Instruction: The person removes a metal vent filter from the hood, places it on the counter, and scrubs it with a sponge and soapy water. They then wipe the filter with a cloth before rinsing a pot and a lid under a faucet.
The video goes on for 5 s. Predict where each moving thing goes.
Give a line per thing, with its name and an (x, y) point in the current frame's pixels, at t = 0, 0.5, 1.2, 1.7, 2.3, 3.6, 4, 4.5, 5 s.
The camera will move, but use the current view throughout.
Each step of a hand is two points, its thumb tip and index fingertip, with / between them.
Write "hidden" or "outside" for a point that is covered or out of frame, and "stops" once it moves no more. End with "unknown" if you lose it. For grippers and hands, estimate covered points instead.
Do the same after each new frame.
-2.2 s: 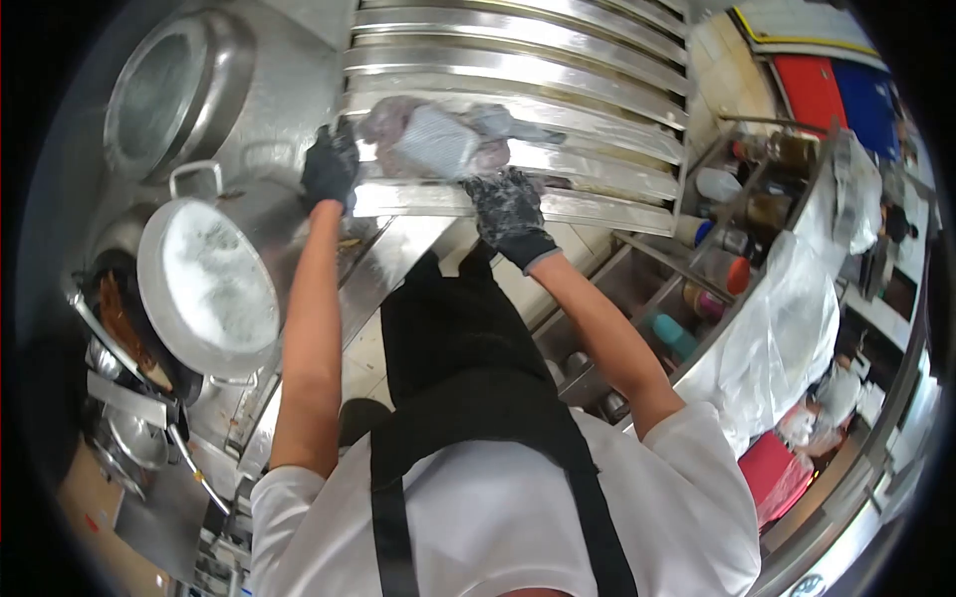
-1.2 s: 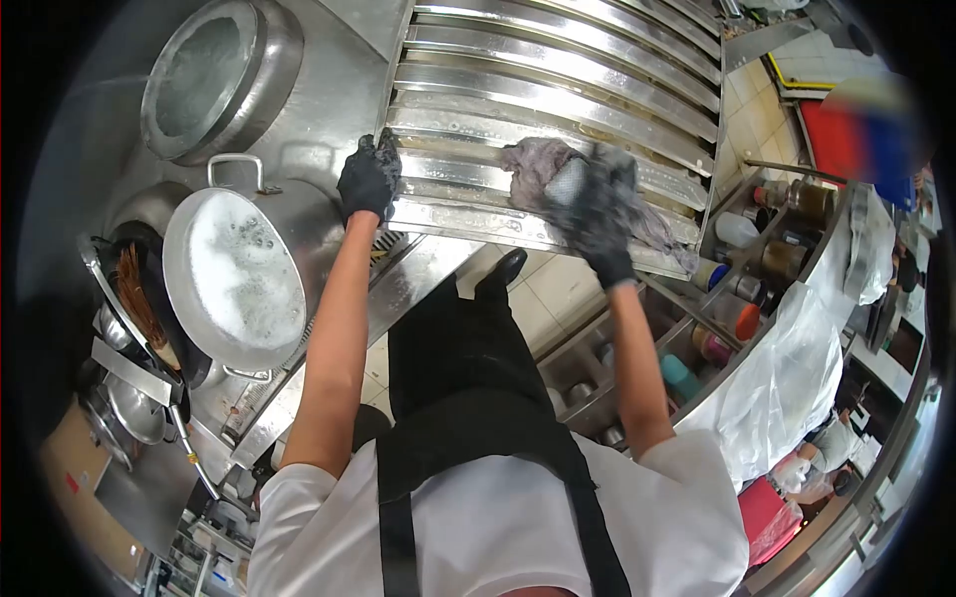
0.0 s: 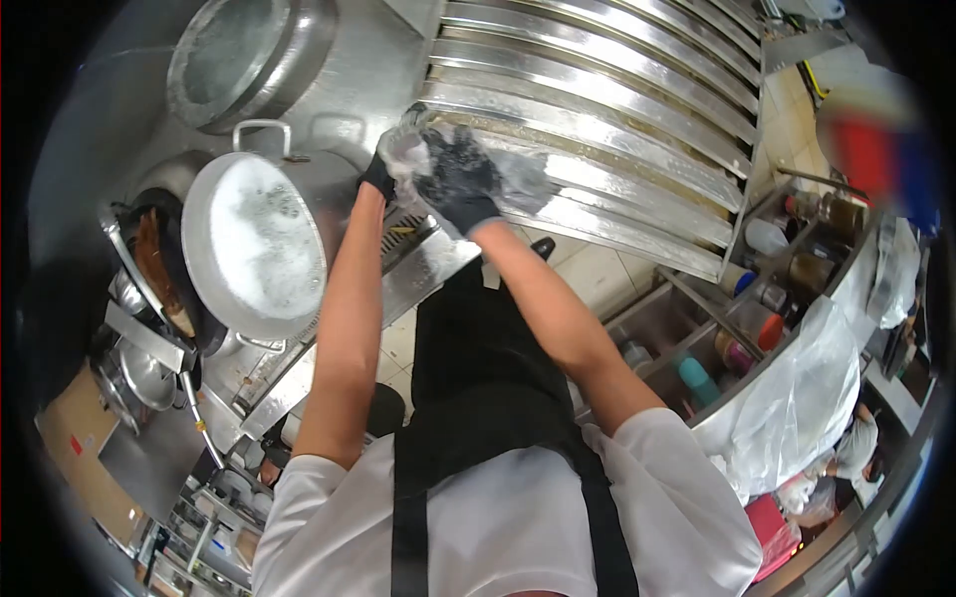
slatted steel vent filter: (595, 97) (591, 84) (603, 79) (600, 73) (596, 75) (597, 49) (597, 55) (611, 90) (612, 102)
pinkish-grey cloth: (433, 161) (686, 238) (798, 274) (872, 377) (882, 264) (447, 72) (708, 189) (434, 83) (713, 208)
soapy green scouring sponge: (403, 149) (686, 282) (781, 348) (833, 449) (874, 347) hidden hidden hidden hidden
small blue-grey rag: (523, 179) hidden hidden hidden hidden hidden hidden (560, 101) hidden
left hand: (392, 122)/(411, 117) (415, 102)/(400, 117) (415, 106)/(401, 115) (411, 104)/(401, 119) (413, 105)/(401, 119) (413, 108)/(396, 107) (411, 89)/(399, 106) (420, 92)/(409, 100) (422, 96)/(408, 104)
right hand: (429, 171)/(441, 131) (696, 248)/(710, 234) (827, 296)/(827, 264) (898, 384)/(916, 353) (922, 271)/(917, 233) (428, 83)/(444, 50) (699, 205)/(716, 181) (483, 105)/(492, 79) (714, 241)/(713, 215)

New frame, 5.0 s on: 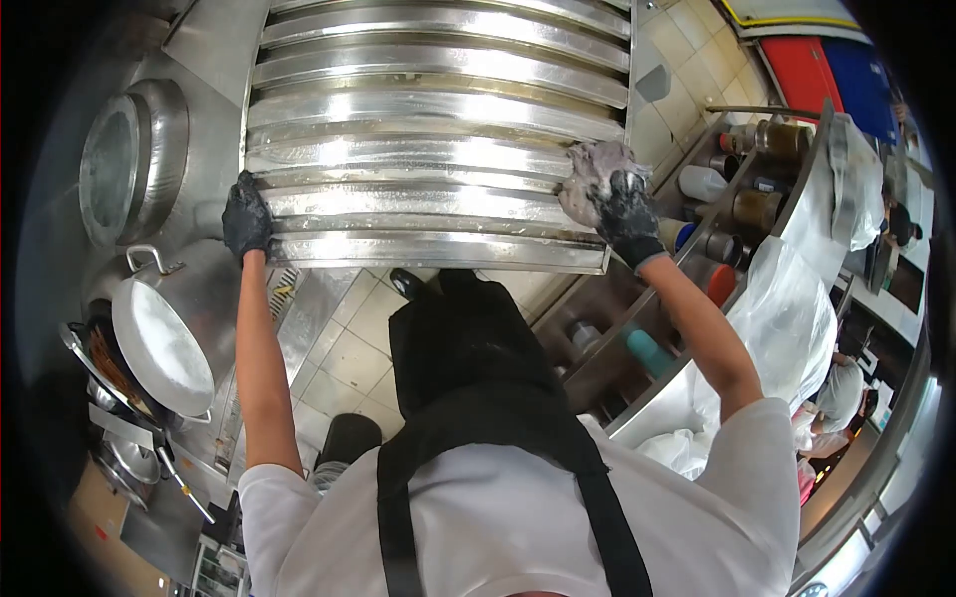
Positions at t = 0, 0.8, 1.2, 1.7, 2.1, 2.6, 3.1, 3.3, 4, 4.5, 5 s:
slatted steel vent filter: (441, 101) (436, 89) (408, 92) (417, 92) (425, 91) (404, 81) (383, 70) (383, 74) (412, 86) (392, 67) (401, 87)
pinkish-grey cloth: (595, 176) (586, 137) (357, 126) (483, 136) (651, 133) (561, 102) (253, 102) (243, 109) (550, 114) (250, 98) (544, 110)
small blue-grey rag: hidden hidden hidden hidden hidden hidden (410, 74) (410, 74) (499, 85) (504, 76) (508, 68)
left hand: (246, 176)/(247, 181) (247, 184)/(250, 183) (251, 182)/(248, 188) (248, 181)/(246, 185) (250, 177)/(248, 185) (243, 178)/(241, 187) (242, 184)/(241, 185) (233, 181)/(234, 188) (232, 175)/(235, 189) (230, 174)/(232, 187) (220, 182)/(225, 192)
right hand: (595, 216)/(586, 187) (590, 159)/(587, 119) (371, 155)/(350, 107) (506, 155)/(508, 118) (674, 163)/(696, 120) (570, 111)/(571, 73) (256, 121)/(249, 86) (247, 115)/(250, 88) (555, 116)/(554, 60) (252, 100)/(251, 74) (579, 100)/(575, 71)

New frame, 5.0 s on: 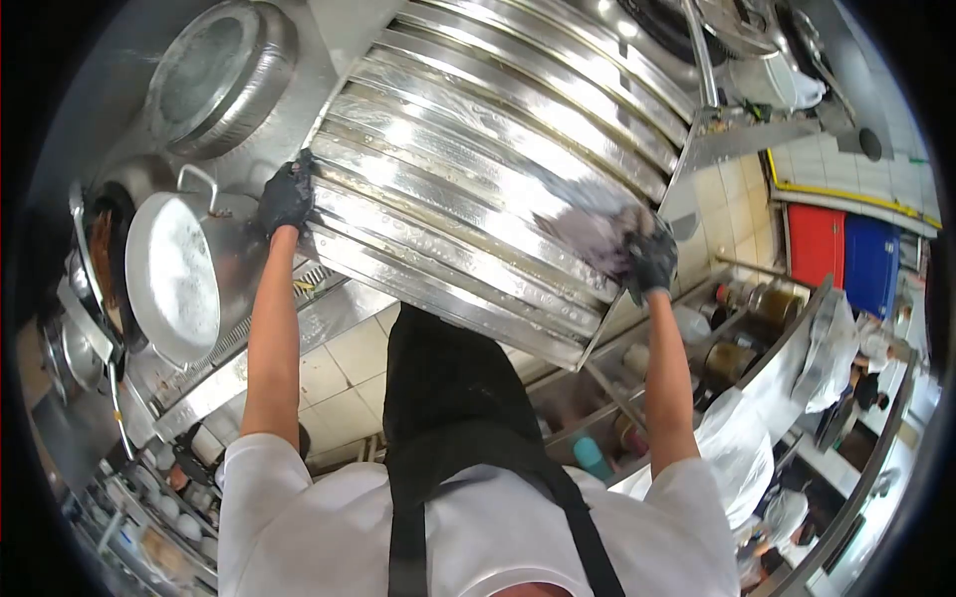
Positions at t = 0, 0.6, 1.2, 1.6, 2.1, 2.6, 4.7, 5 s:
slatted steel vent filter: (493, 164) (492, 159) (482, 162) (492, 157) (497, 150) (508, 147) (508, 147) (498, 163)
pinkish-grey cloth: (595, 236) (746, 224) (584, 167) (359, 47) (609, 164) (613, 170) (624, 189) (626, 184)
soapy green scouring sponge: hidden (737, 308) (690, 277) (662, 261) (632, 245) hidden (653, 303) (667, 237)
small blue-grey rag: (586, 193) (613, 220) (613, 220) (613, 220) (613, 220) (498, 91) (637, 158) (616, 151)
left hand: (301, 159)/(297, 169) (319, 150)/(308, 144) (329, 117)/(321, 130) (325, 120)/(317, 130) (318, 119)/(311, 140) (444, 112)/(446, 83) (566, 116)/(571, 101) (414, 72)/(405, 61)
right hand: (625, 238)/(632, 212) (764, 248)/(765, 223) (569, 183)/(597, 146) (353, 61)/(359, 29) (627, 168)/(628, 156) (596, 217)/(637, 211) (654, 306)/(655, 295) (668, 248)/(675, 212)

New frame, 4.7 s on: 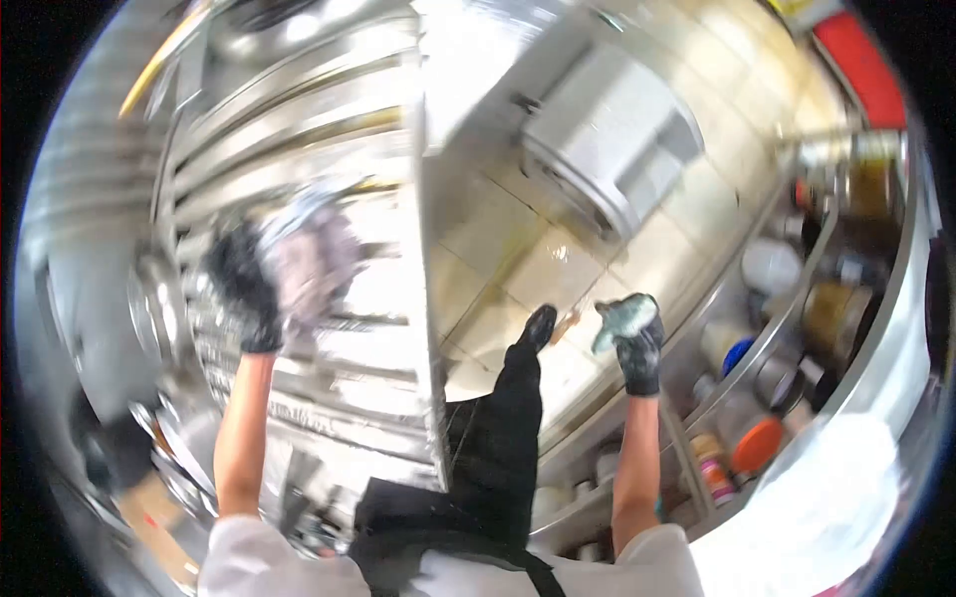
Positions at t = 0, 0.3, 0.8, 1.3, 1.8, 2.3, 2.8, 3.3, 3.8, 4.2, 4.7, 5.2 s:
slatted steel vent filter: (306, 239) (336, 256) (313, 270) (307, 278) (309, 278) (334, 257) (346, 257) (330, 263) (308, 280) (318, 274) (316, 281) (293, 304)
pinkish-grey cloth: (314, 266) (265, 290) (212, 275) (240, 275) (198, 278) (312, 241) (235, 261) (289, 212) (182, 273) (315, 183) (192, 245) (168, 261)
soapy green scouring sponge: (623, 321) (330, 335) (212, 287) (230, 278) (193, 277) (321, 283) (209, 398) (283, 223) (169, 274) (319, 207) (203, 268) (140, 260)
small blue-grey rag: (299, 209) (238, 262) hidden hidden hidden hidden hidden hidden hidden hidden hidden hidden
left hand: (215, 259)/(225, 224) (171, 301)/(170, 290) (177, 290)/(192, 299) (167, 297)/(190, 307) (176, 296)/(193, 305) (170, 300)/(192, 310) (175, 305)/(193, 314) (184, 319)/(200, 329) (185, 321)/(199, 331) (185, 326)/(201, 336) (182, 324)/(200, 334) (173, 332)/(195, 339)
right hand: (622, 329)/(628, 301) (356, 343)/(301, 290) (218, 298)/(204, 274) (232, 296)/(230, 257) (193, 293)/(190, 261) (305, 255)/(305, 215) (142, 352)/(102, 195) (284, 227)/(262, 170) (176, 284)/(162, 263) (309, 194)/(295, 145) (186, 247)/(186, 224) (126, 247)/(124, 224)

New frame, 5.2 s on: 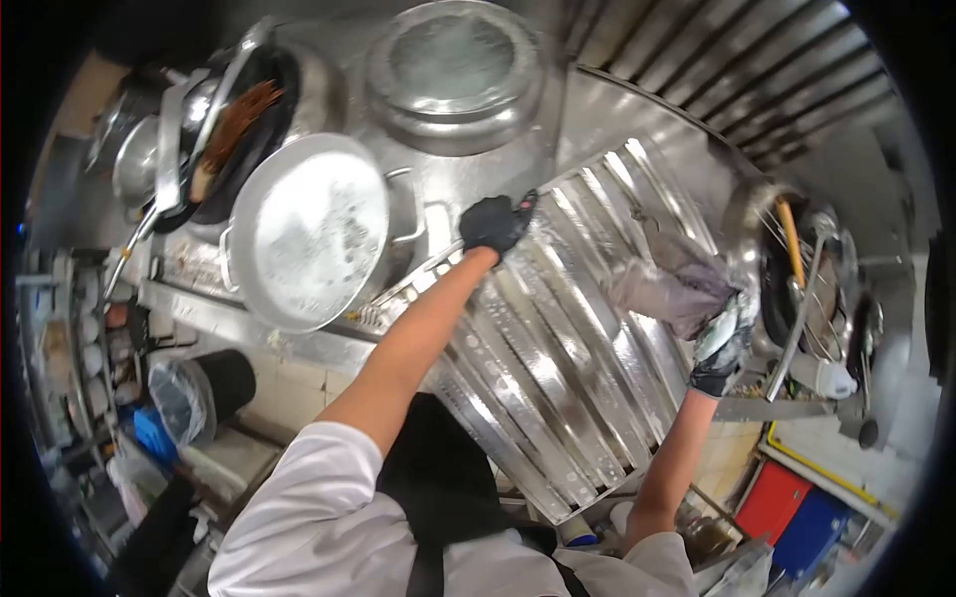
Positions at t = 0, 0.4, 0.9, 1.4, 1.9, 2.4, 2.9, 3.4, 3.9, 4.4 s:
slatted steel vent filter: (560, 321) (585, 300) (608, 305) (611, 318) (611, 326) (605, 270) (617, 290) (619, 286) (606, 312) (610, 340)
pinkish-grey cloth: (675, 287) (688, 365) (578, 184) (680, 373) (697, 269) (694, 311) (604, 193) (682, 289) (619, 174) (659, 407)
soapy green scouring sponge: (720, 331) (660, 265) (592, 203) (675, 409) (720, 289) (673, 249) (632, 218) (637, 211) (642, 205) (624, 426)
left hand: (533, 200)/(507, 216) (536, 205)/(508, 214) (530, 199)/(502, 209) (526, 202)/(499, 209) (542, 197)/(509, 212) (530, 206)/(508, 211) (523, 191)/(499, 210) (528, 202)/(504, 214) (530, 201)/(497, 215) (543, 239)/(528, 204)
right hand: (731, 304)/(739, 289) (704, 353)/(718, 340) (611, 185)/(627, 170) (707, 400)/(707, 388) (751, 283)/(774, 265) (720, 293)/(728, 286) (658, 200)/(676, 196) (702, 271)/(719, 268) (669, 198)/(690, 200) (656, 440)/(672, 431)

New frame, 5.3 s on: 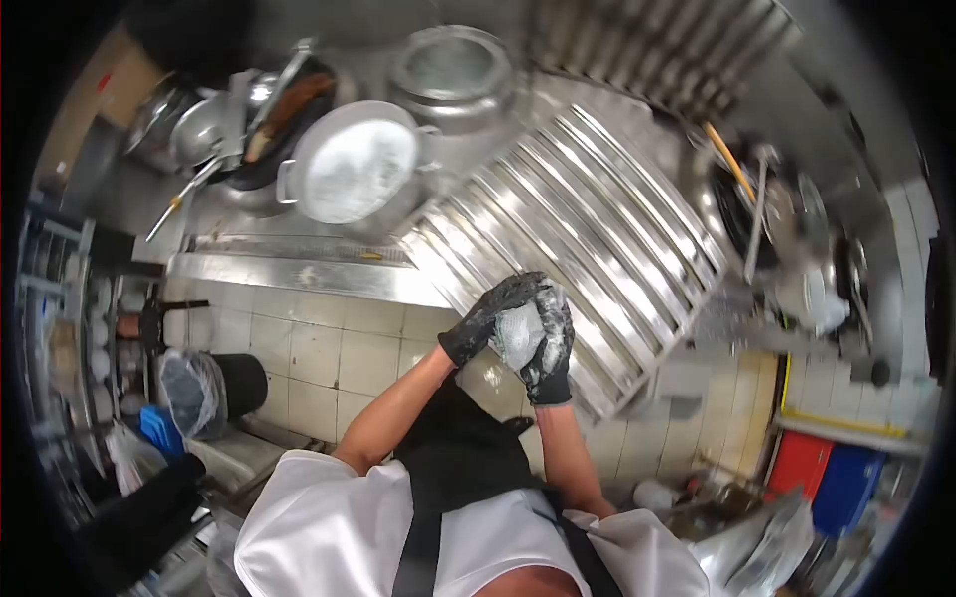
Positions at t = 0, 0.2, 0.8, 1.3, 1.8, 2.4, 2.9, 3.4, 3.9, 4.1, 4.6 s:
slatted steel vent filter: (571, 251) (571, 251) (571, 251) (584, 254) (544, 229) (565, 74) (537, 326) (566, 343) (607, 314) (599, 291) (599, 291)
pinkish-grey cloth: (541, 298) (406, 235) (359, 173) (359, 173) (359, 173) (359, 173) (359, 173) (359, 173) (359, 173) (359, 173) (359, 163)
soapy green scouring sponge: (517, 334) (430, 230) (366, 141) stops
left hand: (521, 299)/(538, 281) (381, 203)/(392, 177) (331, 242)/(334, 236) (439, 256)/(442, 252) (247, 284)/(256, 263) (661, 360)/(666, 330) (560, 516)/(570, 510) (565, 518)/(566, 515) (531, 415)/(541, 405) (429, 332)/(431, 319) (306, 272)/(306, 267)
right hand: (545, 302)/(538, 286) (435, 188)/(409, 179) (557, 287)/(571, 268) (609, 419)/(607, 414) (619, 413)/(611, 401) (488, 318)/(473, 311) (623, 453)/(622, 435) (628, 473)/(628, 463) (656, 420)/(682, 420) (534, 297)/(568, 264) (363, 164)/(354, 147)

